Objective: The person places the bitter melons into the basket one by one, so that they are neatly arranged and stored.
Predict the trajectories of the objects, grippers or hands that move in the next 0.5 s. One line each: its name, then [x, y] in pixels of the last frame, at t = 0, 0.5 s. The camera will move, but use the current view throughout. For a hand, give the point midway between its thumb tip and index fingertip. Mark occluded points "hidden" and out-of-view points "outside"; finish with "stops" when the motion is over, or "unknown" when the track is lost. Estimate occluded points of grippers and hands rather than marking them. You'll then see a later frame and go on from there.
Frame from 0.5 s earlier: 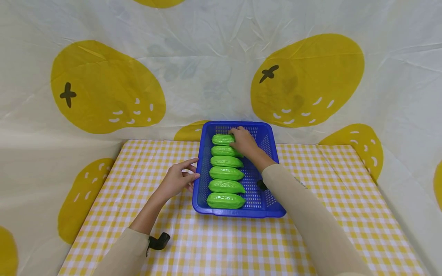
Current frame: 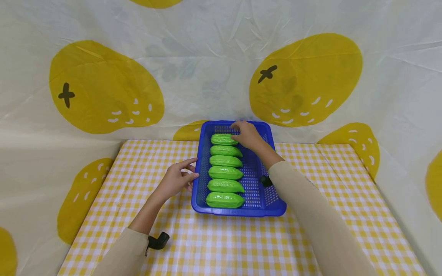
right hand: [235, 132] [249, 116]

